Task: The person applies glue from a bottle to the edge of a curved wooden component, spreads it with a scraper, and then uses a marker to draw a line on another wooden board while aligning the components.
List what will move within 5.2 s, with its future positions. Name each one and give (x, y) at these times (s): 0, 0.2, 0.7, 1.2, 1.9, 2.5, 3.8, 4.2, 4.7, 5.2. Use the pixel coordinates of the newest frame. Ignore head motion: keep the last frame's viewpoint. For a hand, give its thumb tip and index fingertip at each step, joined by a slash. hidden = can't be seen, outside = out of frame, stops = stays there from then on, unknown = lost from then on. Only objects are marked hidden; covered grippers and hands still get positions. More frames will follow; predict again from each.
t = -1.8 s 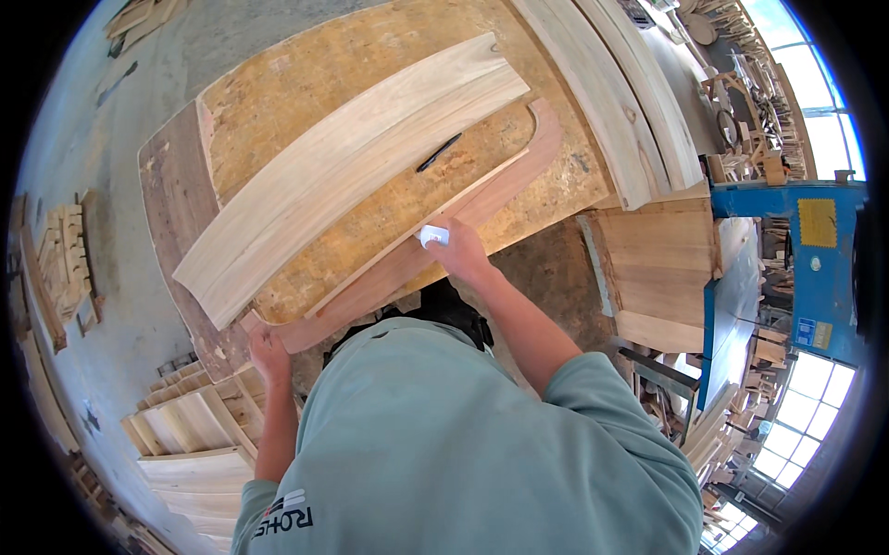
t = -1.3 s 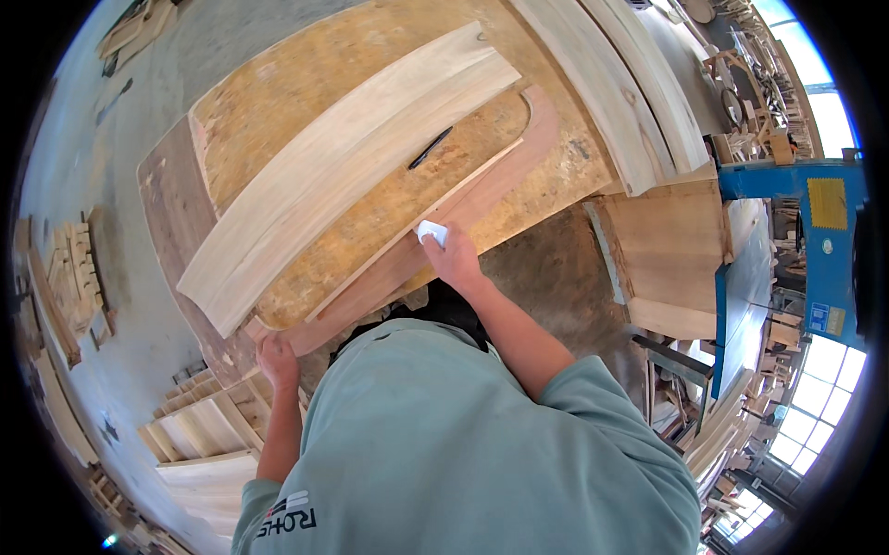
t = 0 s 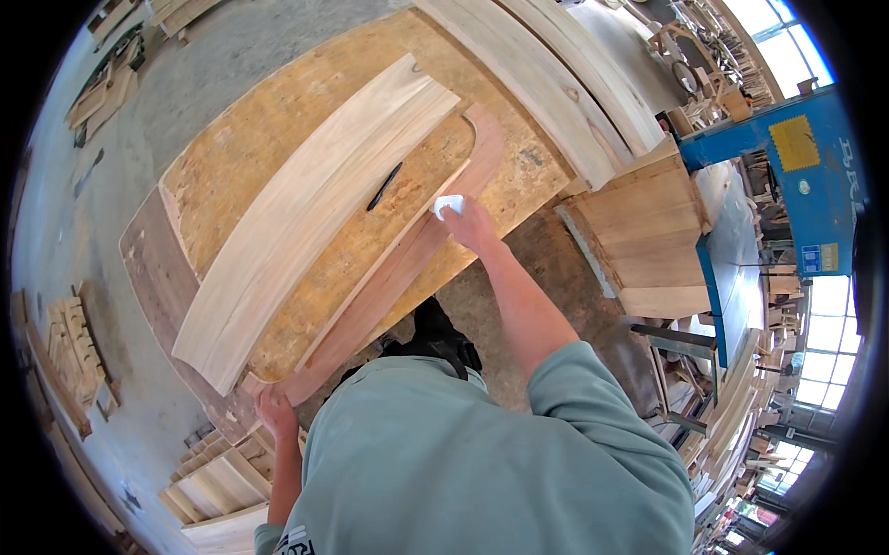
white glue bottle: (449, 207) (451, 202) (448, 212) (448, 211) (438, 220) (470, 240) (625, 397) (680, 415) hidden hidden
left hand: (281, 396)/(271, 385) (280, 395)/(272, 385) (280, 395)/(272, 385) (282, 396)/(273, 384) (282, 395)/(274, 386) (315, 373)/(313, 386) (576, 253)/(573, 248) (593, 252)/(584, 248) (632, 292)/(622, 291) (651, 308)/(642, 306)
right hand: (444, 208)/(453, 210) (449, 200)/(456, 197) (437, 218)/(449, 208) (440, 220)/(449, 209) (441, 221)/(452, 215) (475, 252)/(469, 244) (627, 395)/(621, 394) (681, 414)/(678, 413) (764, 308)/(764, 308) (717, 367)/(719, 372)

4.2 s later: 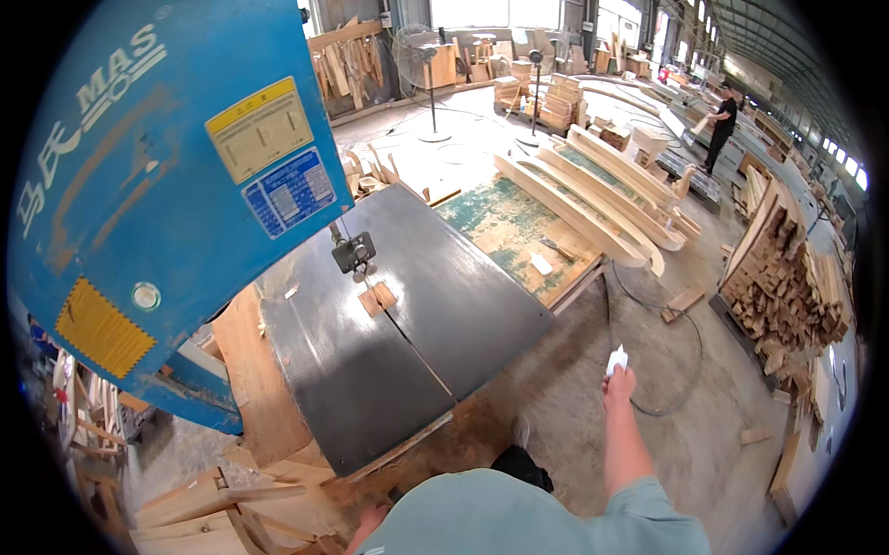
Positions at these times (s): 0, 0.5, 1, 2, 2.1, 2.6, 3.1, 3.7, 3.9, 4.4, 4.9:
white glue bottle: (542, 264) (542, 264) (542, 264) (583, 339) (589, 351) (586, 307) hidden hidden hidden hidden (572, 302)
metal scraper with wooden handle: (554, 247) (554, 247) (551, 246) (573, 327) (580, 344) (602, 307) (574, 293) (571, 295) (570, 297) (569, 296) (594, 271)
left hand: (388, 504)/(385, 508) (429, 489)/(429, 495) (448, 476)/(447, 483) (556, 388)/(546, 385) (575, 366)/(569, 364) (577, 322)/(570, 320) (560, 321)/(559, 320) (552, 339)/(549, 340) (552, 340)/(548, 341) (554, 339)/(550, 340) (569, 333)/(565, 326)
right hand: (616, 361)/(613, 364) (455, 206)/(456, 198) (551, 260)/(558, 251) (571, 355)/(571, 353) (579, 368)/(578, 367) (599, 319)/(601, 328) (571, 304)/(575, 314) (567, 305)/(570, 317) (566, 306)/(568, 319) (567, 303)/(568, 316) (589, 288)/(592, 293)

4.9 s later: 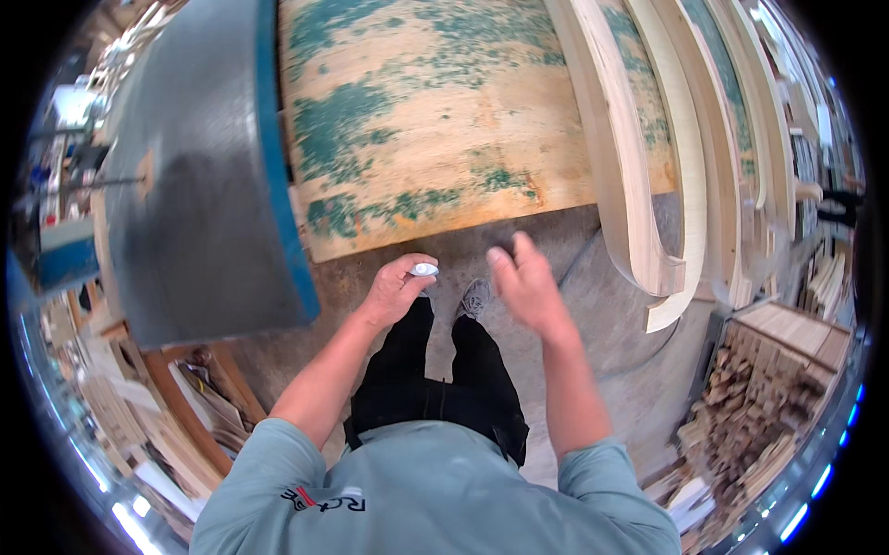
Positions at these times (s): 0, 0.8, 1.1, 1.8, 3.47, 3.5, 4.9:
white glue bottle: (422, 269) (296, 461) (263, 487) (249, 515) (158, 414) (158, 416) (153, 407)
metal scraper with wooden handle: (504, 250) (406, 219) hidden hidden hidden hidden hidden
left hand: (428, 281)/(433, 265) (305, 454)/(298, 445) (270, 482)/(263, 475) (255, 515)/(253, 511) (292, 517)/(294, 513) (291, 518)/(292, 515) (254, 522)/(247, 525)
right hand: (493, 253)/(500, 259) (379, 343)/(370, 333) (274, 483)/(259, 474) (254, 508)/(252, 506) (163, 414)/(160, 407) (162, 415)/(160, 409) (155, 407)/(156, 399)

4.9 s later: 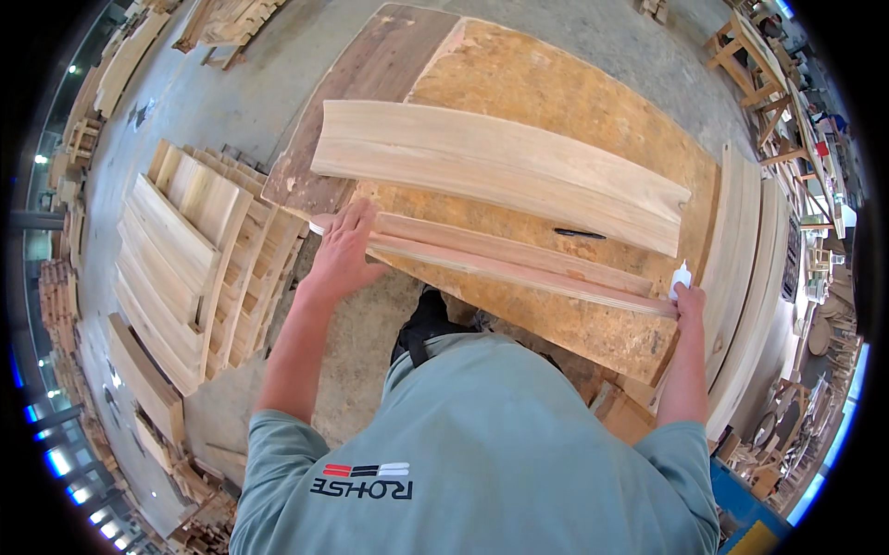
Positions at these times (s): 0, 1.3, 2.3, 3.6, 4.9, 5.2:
white glue bottle: (681, 282) (682, 298) (567, 326) (379, 268) (452, 297) (466, 312)
curved reddish wooden template: (500, 269) (506, 285) (540, 305) stops
thin pale wooden strip: (511, 250) (511, 250) (517, 272) (517, 274) (540, 281) (546, 281)
left hand: (377, 259)/(371, 205) (369, 246)/(387, 209) (445, 238)/(436, 235) (461, 249)/(461, 240) (459, 243)/(462, 238) (450, 243)/(455, 239)
right hand: (677, 283)/(676, 288) (677, 302)/(678, 301) (557, 333)/(567, 320) (368, 270)/(377, 275) (440, 296)/(448, 296) (455, 307)/(465, 308)

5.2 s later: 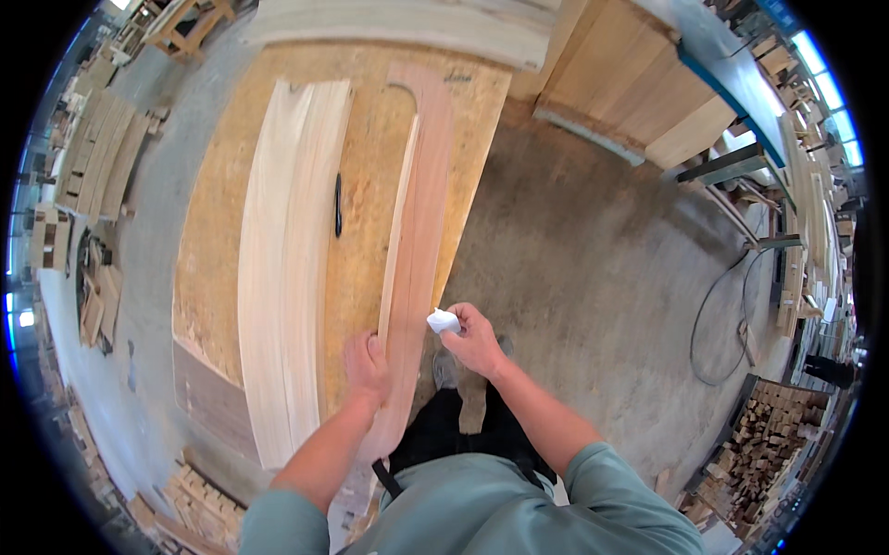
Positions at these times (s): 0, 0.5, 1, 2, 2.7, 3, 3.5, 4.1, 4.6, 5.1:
white glue bottle: (444, 322) (457, 238) (367, 122) stops
thin pale wooden strip: (396, 233) (401, 228) (403, 230) (404, 242) (411, 236) stops
left hand: (376, 342)/(374, 334) (383, 339)/(380, 333) (390, 349)/(386, 342) (398, 345)/(382, 332) (406, 342)/(397, 338) stops
right hand: (443, 331)/(445, 318) (457, 247)/(463, 236) (378, 131)/(375, 117) (370, 335)/(377, 332) (378, 321)/(400, 315) (379, 322)/(399, 315) (380, 326)/(399, 319) stops

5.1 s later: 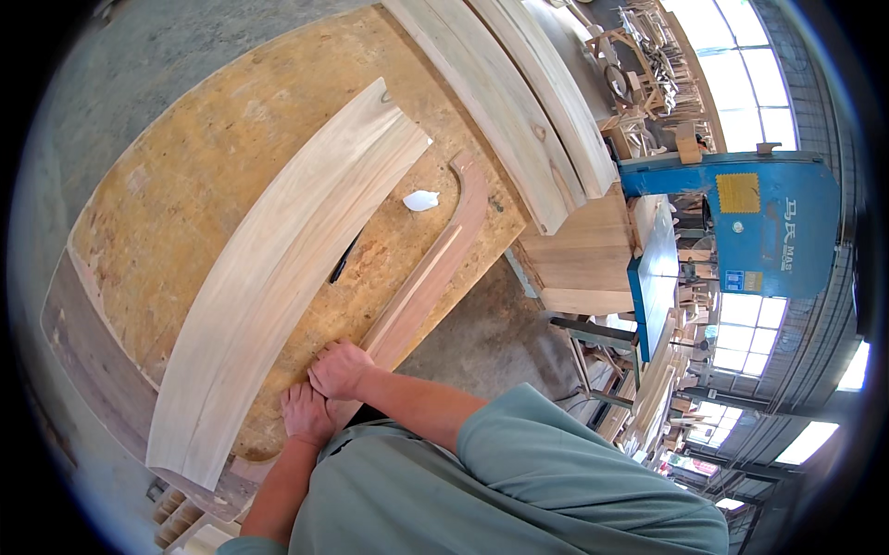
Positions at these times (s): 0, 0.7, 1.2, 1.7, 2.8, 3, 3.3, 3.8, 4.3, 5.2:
thin pale wooden strip: (386, 321) (385, 323) (384, 323) (381, 325) (379, 325) (377, 325) (377, 325) (377, 325) (377, 324) (370, 332)

